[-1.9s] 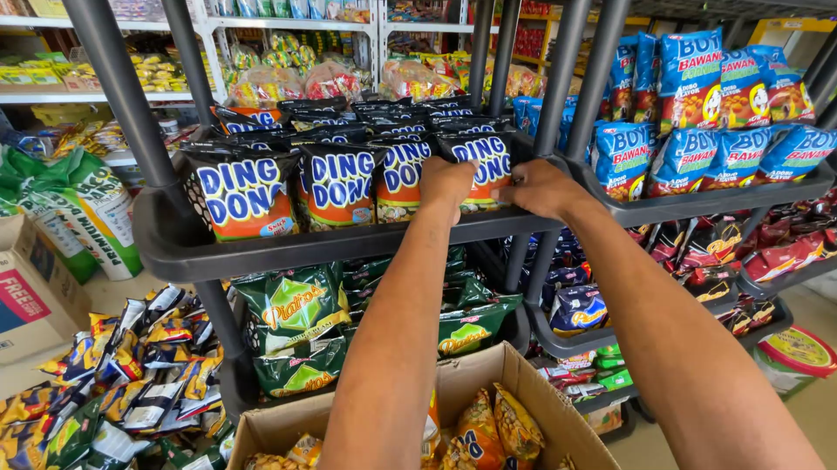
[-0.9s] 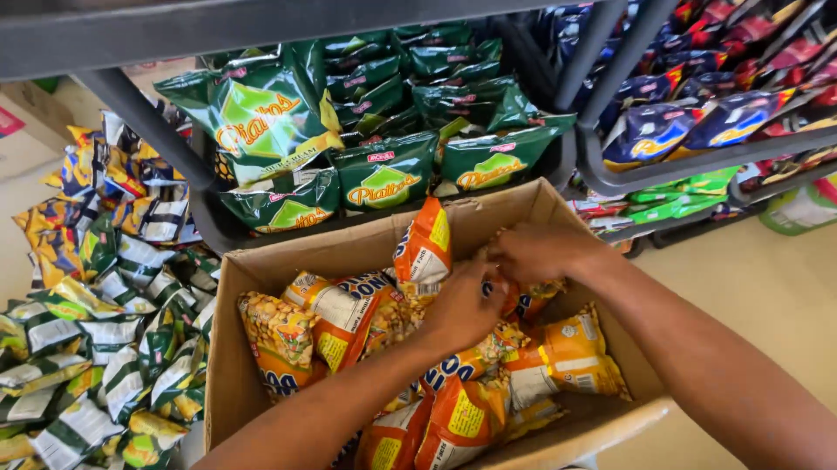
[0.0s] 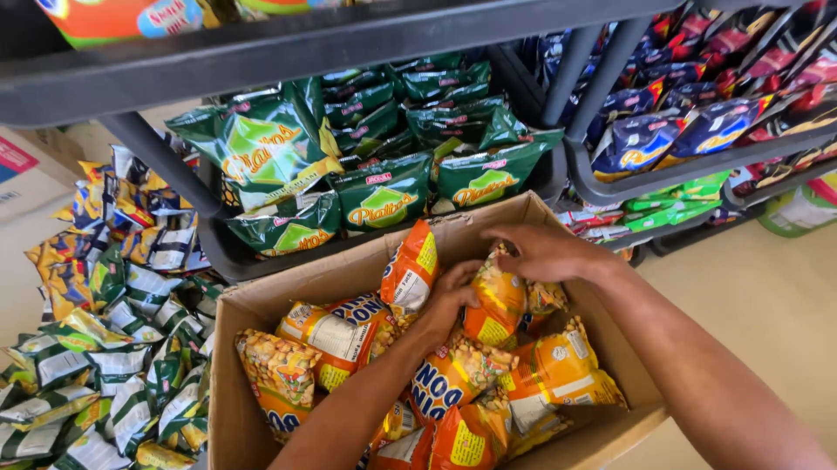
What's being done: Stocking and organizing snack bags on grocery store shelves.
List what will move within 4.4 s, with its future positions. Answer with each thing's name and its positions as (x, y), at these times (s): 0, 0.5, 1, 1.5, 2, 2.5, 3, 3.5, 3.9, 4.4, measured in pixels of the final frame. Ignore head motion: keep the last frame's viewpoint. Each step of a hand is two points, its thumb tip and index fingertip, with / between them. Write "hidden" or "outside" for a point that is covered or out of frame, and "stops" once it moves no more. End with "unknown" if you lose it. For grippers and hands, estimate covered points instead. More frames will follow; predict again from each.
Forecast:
orange Ding Dong mixed nuts bag: (496, 298) (548, 285) (673, 329) (675, 346) (618, 288) (614, 311) (601, 316) (598, 316) (599, 317) (605, 314)
left hand: (474, 300)/(487, 266) (496, 265)/(545, 290) (603, 308)/(599, 276) (589, 279)/(582, 254) (586, 315)/(581, 282) (584, 320)/(581, 297) (581, 322)/(576, 290) (579, 321)/(577, 295) (579, 320)/(578, 296) (580, 318)/(579, 286)
right hand: (495, 264)/(485, 235) (554, 214)/(541, 225) (633, 253)/(629, 222) (616, 258)/(613, 234) (605, 221)/(593, 227) (584, 247)/(579, 249) stops

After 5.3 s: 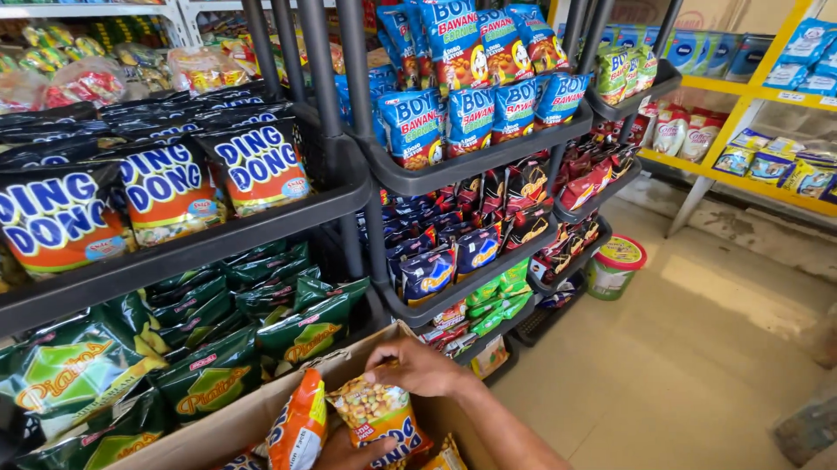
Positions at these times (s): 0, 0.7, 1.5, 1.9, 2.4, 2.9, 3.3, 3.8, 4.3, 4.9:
orange Ding Dong mixed nuts bag: (378, 418) (383, 418) (358, 396) (349, 388) (358, 418) (360, 440) (367, 442) (365, 441) (365, 438) (364, 430)
left hand: (390, 442)/(394, 416) (395, 439)/(396, 414) (356, 443)/(357, 402) (328, 424)/(346, 403) (337, 448)/(352, 427) outside/(369, 448) outside/(368, 443) (364, 469)/(367, 436) (365, 464)/(369, 435) (360, 463)/(372, 431)
right hand: (369, 378)/(370, 377) (369, 377)/(372, 378) (358, 349)/(357, 351) (356, 338)/(355, 332) (331, 359)/(340, 356) (314, 397)/(325, 391) (320, 400)/(335, 399) (320, 400)/(333, 394) stops

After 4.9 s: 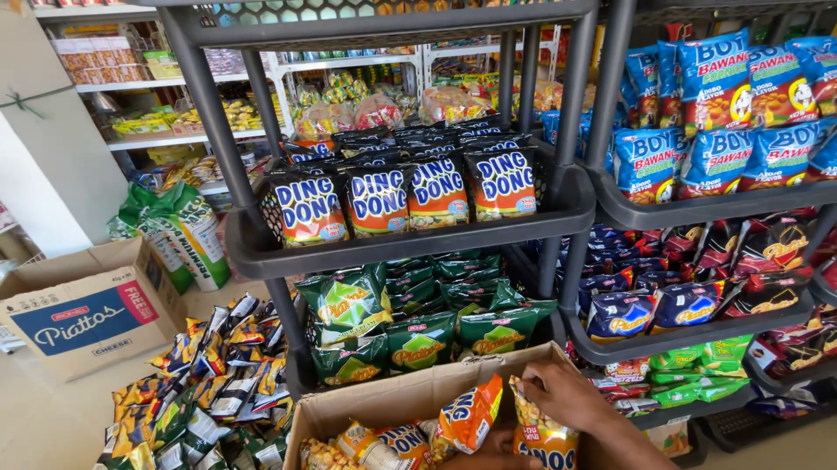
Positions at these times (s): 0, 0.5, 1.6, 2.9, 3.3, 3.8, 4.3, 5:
orange Ding Dong mixed nuts bag: (544, 433) (545, 433) (541, 432) (535, 427) (533, 433) (530, 420) (540, 418) (547, 425)
left hand: (534, 462)/(545, 441) (536, 462)/(546, 442) (303, 254)/(340, 258) (308, 254)/(330, 242) (270, 322)/(306, 289) (524, 445)/(521, 424) (530, 468)/(534, 449) (535, 468)/(544, 443)
right hand: (520, 387)/(529, 386) (520, 385)/(531, 389) (517, 387)/(528, 390) (513, 387)/(523, 392) (516, 389)/(526, 394) (527, 376)/(533, 373) (545, 363)/(552, 361) (553, 367)/(559, 363)

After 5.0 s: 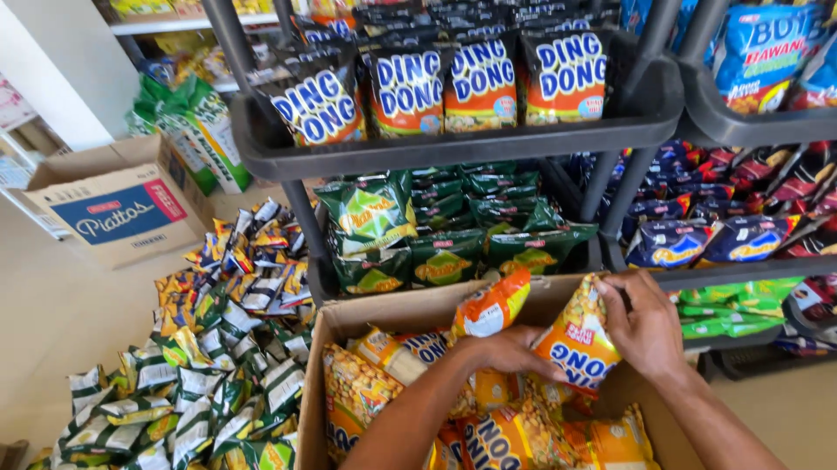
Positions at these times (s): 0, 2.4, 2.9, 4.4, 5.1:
orange Ding Dong mixed nuts bag: (581, 342) (603, 300) (588, 244) (551, 273) (567, 244)
left hand: (561, 380)/(570, 357) (577, 356)/(583, 338) (588, 269)/(571, 237) (538, 255)/(541, 231) (546, 224)/(545, 204)
right hand: (600, 287)/(607, 284) (640, 261)/(638, 256) (619, 204)/(615, 197) (549, 272)/(548, 261) (583, 270)/(587, 240)

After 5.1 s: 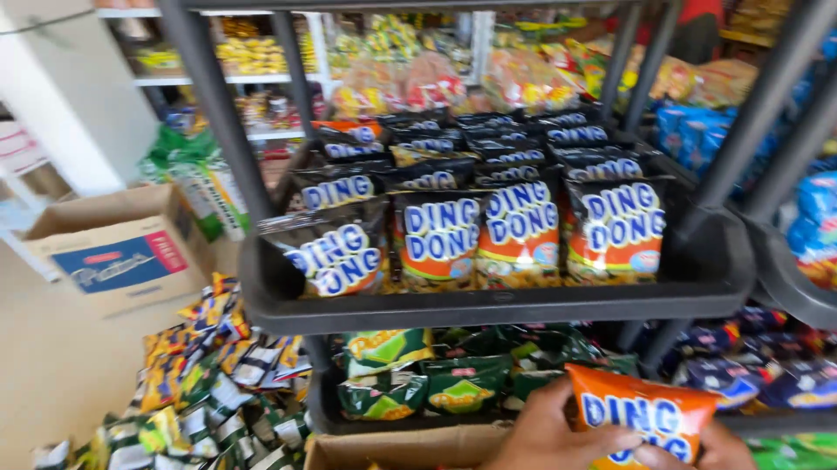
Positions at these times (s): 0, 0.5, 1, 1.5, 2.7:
orange Ding Dong mixed nuts bag: (637, 426) (669, 261) (443, 90) (366, 81) (356, 91)
left hand: (626, 435)/(618, 390) (687, 199)/(672, 218) (434, 53)/(418, 74) (361, 42)/(361, 33) (350, 123)/(337, 126)

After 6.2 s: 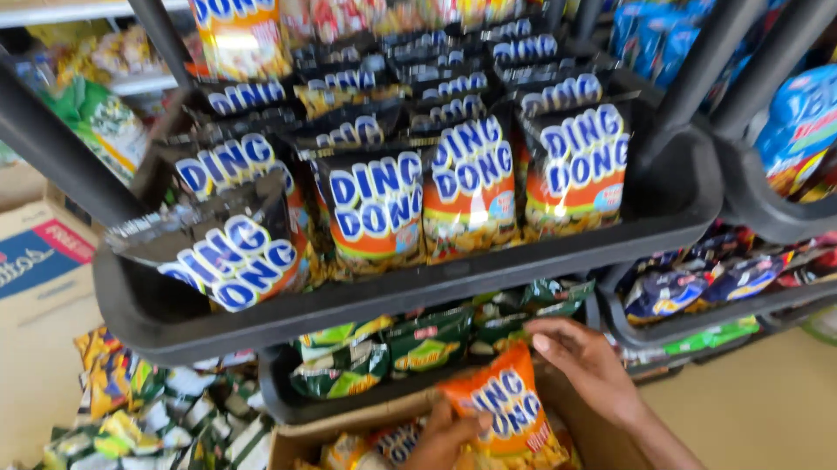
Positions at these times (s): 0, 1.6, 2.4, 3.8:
orange Ding Dong mixed nuts bag: (504, 411) (548, 358) outside (199, 117)
left hand: (482, 417)/(480, 382) outside/(541, 327) outside (437, 336)/(428, 342)
right hand: (538, 341)/(523, 334) (650, 381)/(653, 313) outside (411, 183)/(431, 187)

